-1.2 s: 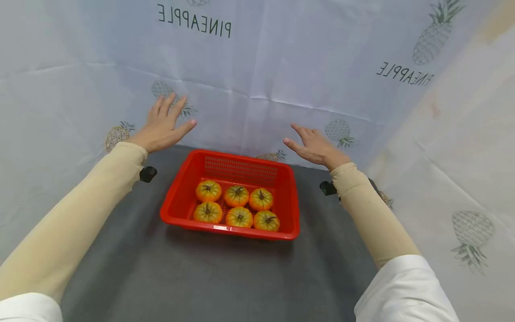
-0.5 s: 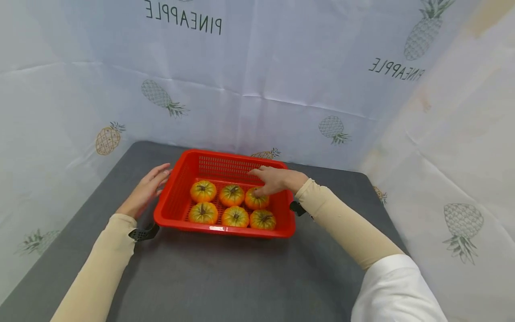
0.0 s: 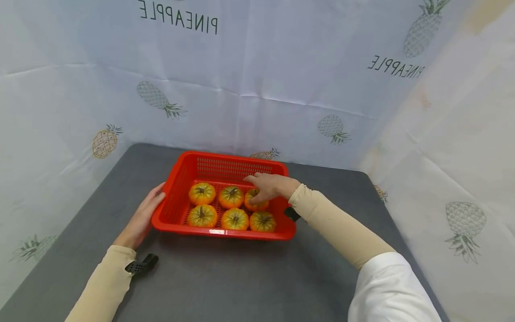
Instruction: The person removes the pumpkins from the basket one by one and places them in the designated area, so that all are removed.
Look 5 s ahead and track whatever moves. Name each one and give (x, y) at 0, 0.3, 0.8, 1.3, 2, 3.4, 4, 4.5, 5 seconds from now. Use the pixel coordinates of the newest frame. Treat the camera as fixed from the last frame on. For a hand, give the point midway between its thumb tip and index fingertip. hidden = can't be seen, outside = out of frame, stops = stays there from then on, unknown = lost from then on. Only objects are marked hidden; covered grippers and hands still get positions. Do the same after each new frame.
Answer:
small orange pumpkin: (256, 200) (256, 200) (256, 200) (255, 199) (252, 194) (256, 179) (259, 175) (264, 174) (272, 172)
left hand: (160, 189) (160, 197) (161, 206) (161, 207) stops
right hand: (245, 193) (244, 194) (243, 195) (244, 203) (243, 197) (249, 181) (252, 175) (256, 174) (265, 172)

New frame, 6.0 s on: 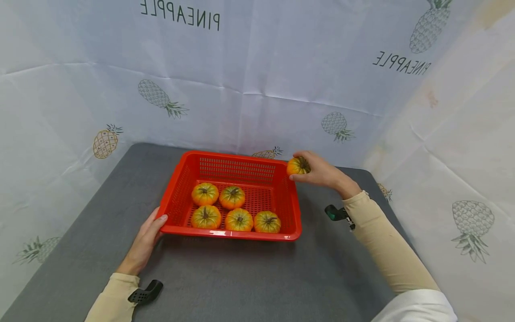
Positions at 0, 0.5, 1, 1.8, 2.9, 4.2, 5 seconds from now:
small orange pumpkin: (299, 168) (304, 170) (306, 176) (304, 182) (301, 188) (301, 192) (303, 197)
right hand: (292, 167) (299, 169) (301, 175) (299, 183) (297, 189) (295, 193) (300, 181)

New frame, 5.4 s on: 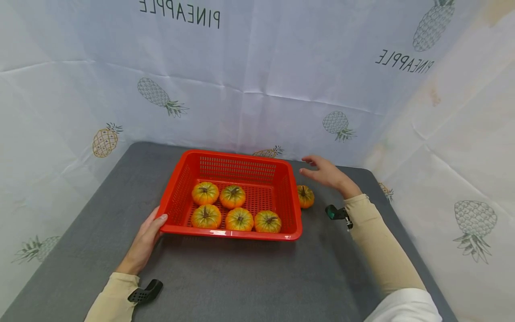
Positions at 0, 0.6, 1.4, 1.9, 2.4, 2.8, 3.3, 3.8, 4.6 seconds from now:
right hand: (302, 166) (286, 157) (262, 154) (251, 158) (239, 164) (231, 170) (225, 178) (224, 185) (223, 193)

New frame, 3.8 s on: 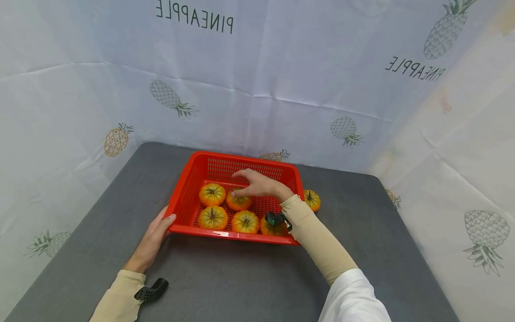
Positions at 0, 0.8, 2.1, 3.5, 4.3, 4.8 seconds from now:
small orange pumpkin: (239, 199) (238, 199) (239, 197) (239, 194) (246, 187) (253, 183)
right hand: (231, 187) (230, 195) (231, 197) (231, 196) (238, 189) (246, 184)

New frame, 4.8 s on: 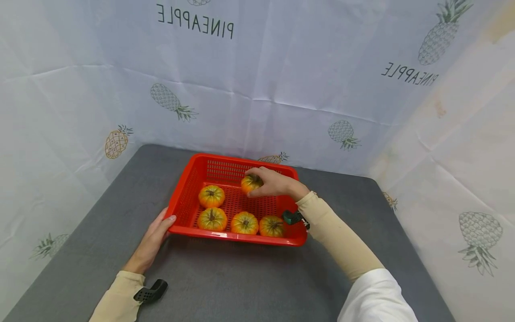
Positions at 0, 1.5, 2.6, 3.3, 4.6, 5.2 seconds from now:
small orange pumpkin: (252, 185) (272, 177) (284, 175) (291, 174) (305, 174) (313, 174)
right hand: (245, 186) (265, 176) (277, 174) (285, 172) (300, 172) (309, 173)

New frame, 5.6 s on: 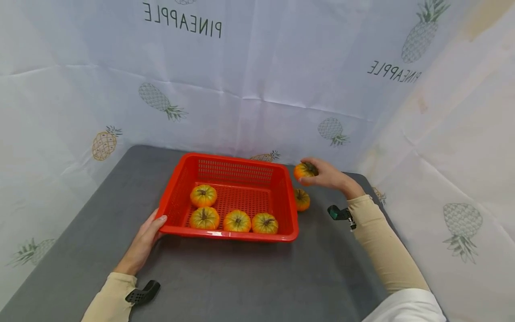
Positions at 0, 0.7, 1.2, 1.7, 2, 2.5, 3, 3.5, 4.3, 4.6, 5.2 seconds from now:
small orange pumpkin: (306, 173) (310, 176) (311, 178) (313, 181) (314, 182) (315, 184) (317, 186) (319, 188) (322, 194) (321, 196) (321, 198)
right hand: (302, 171) (306, 174) (307, 176) (309, 179) (310, 180) (311, 182) (314, 184) (317, 186) (319, 192) (319, 194) (318, 198)

